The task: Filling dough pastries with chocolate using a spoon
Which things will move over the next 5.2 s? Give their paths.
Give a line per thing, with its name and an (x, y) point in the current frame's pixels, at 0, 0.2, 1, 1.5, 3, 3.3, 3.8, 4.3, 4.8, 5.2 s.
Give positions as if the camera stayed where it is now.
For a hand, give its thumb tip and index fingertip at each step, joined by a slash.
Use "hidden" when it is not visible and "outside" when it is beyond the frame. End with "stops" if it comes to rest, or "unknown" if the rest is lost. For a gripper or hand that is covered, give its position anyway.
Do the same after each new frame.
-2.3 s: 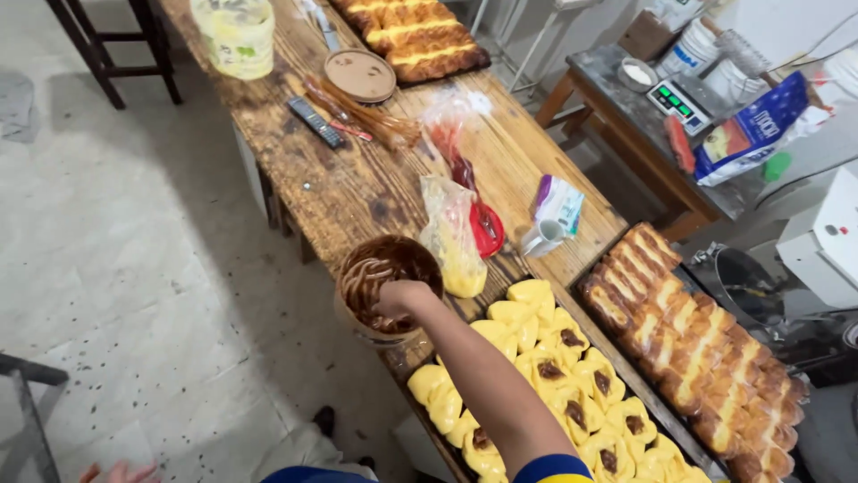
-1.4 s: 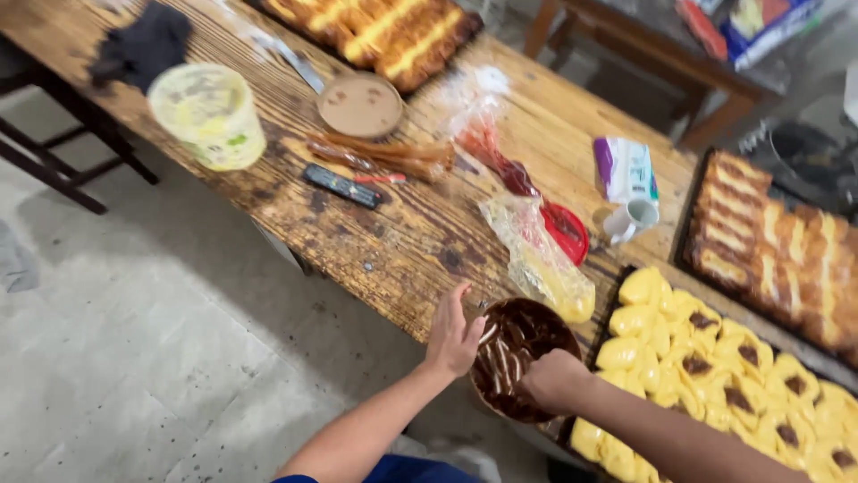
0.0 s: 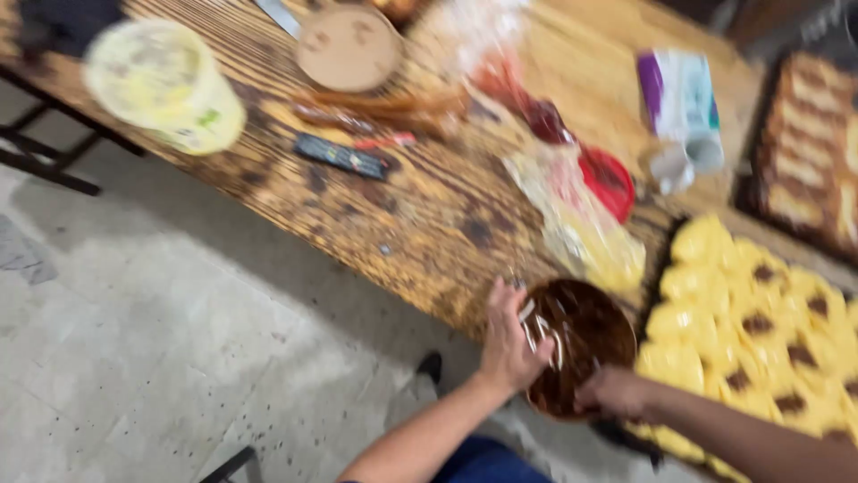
brown cardboard tub of chocolate filling: (572, 349) (576, 346) (575, 347) (575, 346) (554, 354) (513, 351) stops
metal spoon with black handle: hidden hidden hidden hidden (632, 381) (725, 444) outside outside outside outside
left hand: (551, 341)/(522, 291) (554, 337)/(530, 292) (547, 345)/(528, 299) (546, 345)/(528, 300) (528, 356)/(530, 311) (586, 411)/(591, 360) outside outside outside outside
right hand: (578, 401)/(581, 413) (577, 382)/(576, 404) (567, 395)/(586, 391) (559, 386)/(573, 403) (646, 397)/(644, 387) (731, 469)/(720, 454) outside outside outside outside

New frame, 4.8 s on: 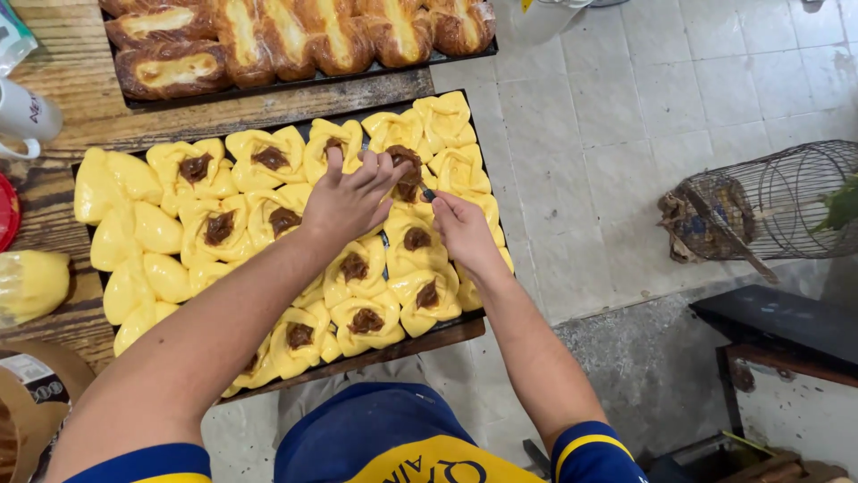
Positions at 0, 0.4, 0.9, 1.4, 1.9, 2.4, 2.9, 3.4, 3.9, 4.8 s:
brown cardboard tub of chocolate filling: (34, 409) (34, 409) (34, 409) (34, 409) (34, 409) (34, 409) (34, 409) (34, 409) (31, 391) (39, 395)
metal spoon with black handle: (424, 189) (435, 165) (446, 167) (422, 155) (431, 163) (435, 159) (460, 198) (185, 351) (54, 378) hidden
left hand: (386, 202)/(408, 159) (388, 166)/(413, 128) (382, 156)/(398, 129) (398, 123)/(388, 152) (395, 160)/(400, 143) (395, 157)/(374, 152) (101, 342)/(100, 306) outside outside outside
right hand: (438, 203)/(428, 189) (450, 181)/(439, 172) (457, 181)/(447, 175) (433, 163)/(437, 182) (439, 172)/(435, 169) (441, 166)/(438, 164) (473, 211)/(468, 205) (205, 364)/(193, 363) (68, 404)/(79, 386) outside

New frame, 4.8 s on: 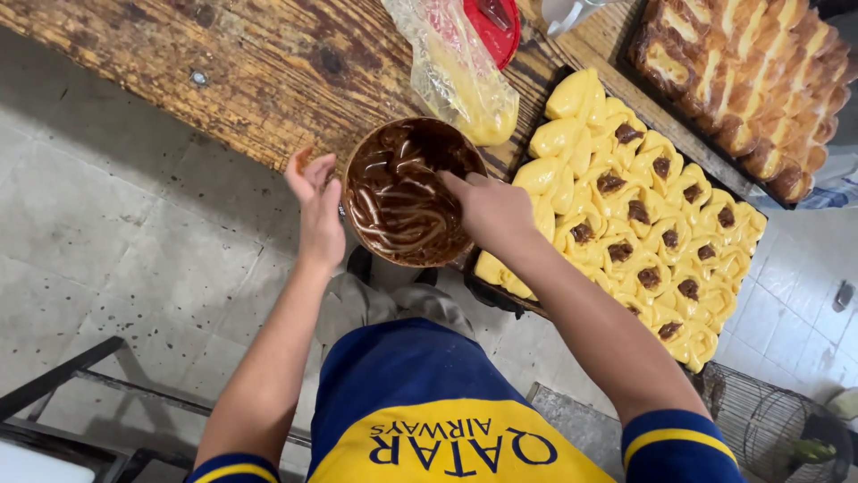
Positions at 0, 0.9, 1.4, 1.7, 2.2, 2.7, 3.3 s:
right hand: (466, 199)/(444, 180) (422, 166)/(413, 177) (414, 175)/(403, 180) (427, 170)/(430, 177) (427, 178)/(435, 186) (432, 165)/(440, 174) (428, 180)/(436, 189)

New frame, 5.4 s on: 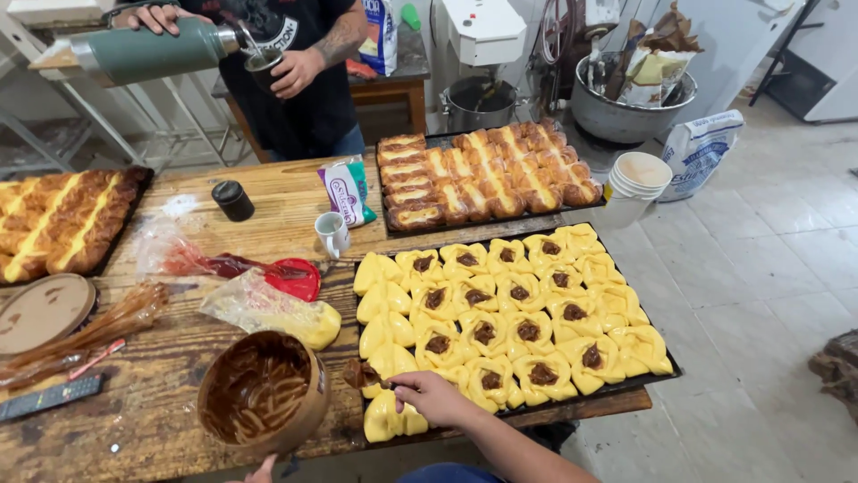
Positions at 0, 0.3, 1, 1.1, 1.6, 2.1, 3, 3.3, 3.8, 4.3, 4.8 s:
metal spoon with black handle: (381, 382) (381, 387) (470, 366) (495, 363) (572, 382) (632, 389) (711, 359) (707, 349) stops
right hand: (397, 388)/(386, 388) (393, 392)/(383, 388) (483, 377)/(467, 375) (507, 374)/(491, 371) (583, 393)/(567, 390) (645, 403)/(634, 392) (730, 364)/(711, 347) (724, 350)/(706, 345) (718, 355)/(702, 355) (726, 348)/(710, 347) (723, 356)/(706, 351)

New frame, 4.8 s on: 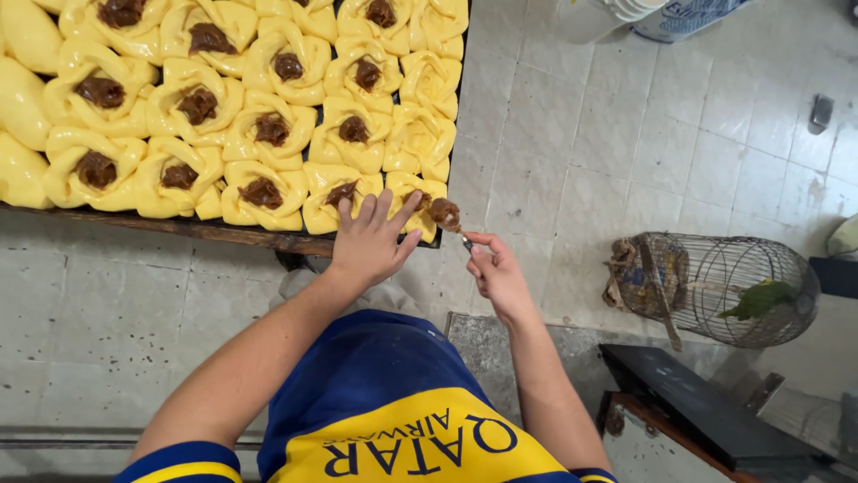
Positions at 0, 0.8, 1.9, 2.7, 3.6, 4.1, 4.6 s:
metal spoon with black handle: (463, 235) (464, 238) (450, 249) (449, 225) (449, 204) (333, 147) outside
left hand: (420, 233)/(417, 195) (415, 233)/(406, 195) (405, 224)/(413, 205) (425, 244)/(418, 211) (186, 287)/(183, 257) outside outside
right hand: (476, 247)/(466, 234) (476, 246)/(468, 238) (463, 262)/(455, 249) (458, 240)/(452, 229) (459, 221)/(454, 205) (347, 163)/(342, 150) outside

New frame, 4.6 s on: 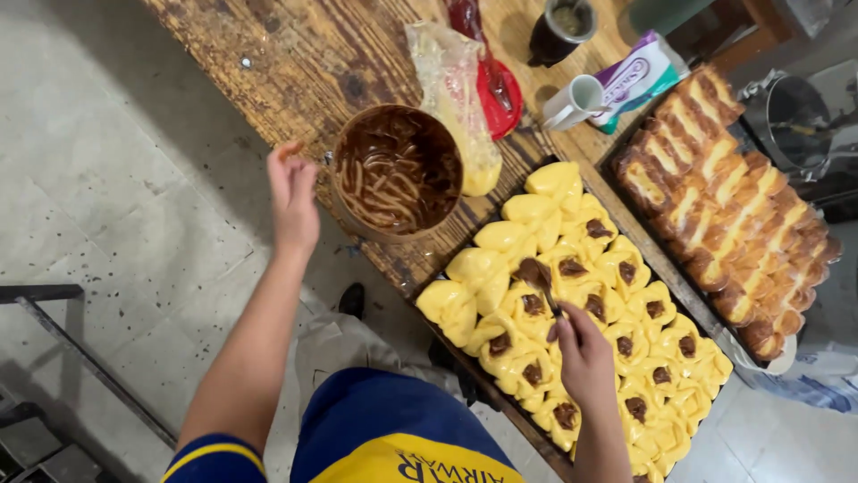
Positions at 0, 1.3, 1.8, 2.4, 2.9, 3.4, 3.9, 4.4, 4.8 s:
brown cardboard tub of chocolate filling: (395, 174) (408, 188) (414, 196) (422, 200) (422, 202) (407, 201) (324, 187) (324, 187) hidden
metal spoon with black handle: (551, 299) hidden hidden (448, 159) (460, 181) (487, 176) (548, 320) outside outside
left hand: (310, 166)/(303, 147) (342, 125)/(336, 104) (409, 226)/(377, 188) (415, 214)/(385, 193) (417, 215)/(384, 183) (413, 245)/(385, 202) (463, 309)/(467, 284) (628, 457)/(657, 434) outside
right hand: (561, 320)/(554, 304) (451, 164)/(461, 170) (456, 144)/(477, 153) (458, 141)/(459, 156) (469, 167)/(470, 181) (516, 177)/(492, 179) (564, 339)/(547, 322) outside outside

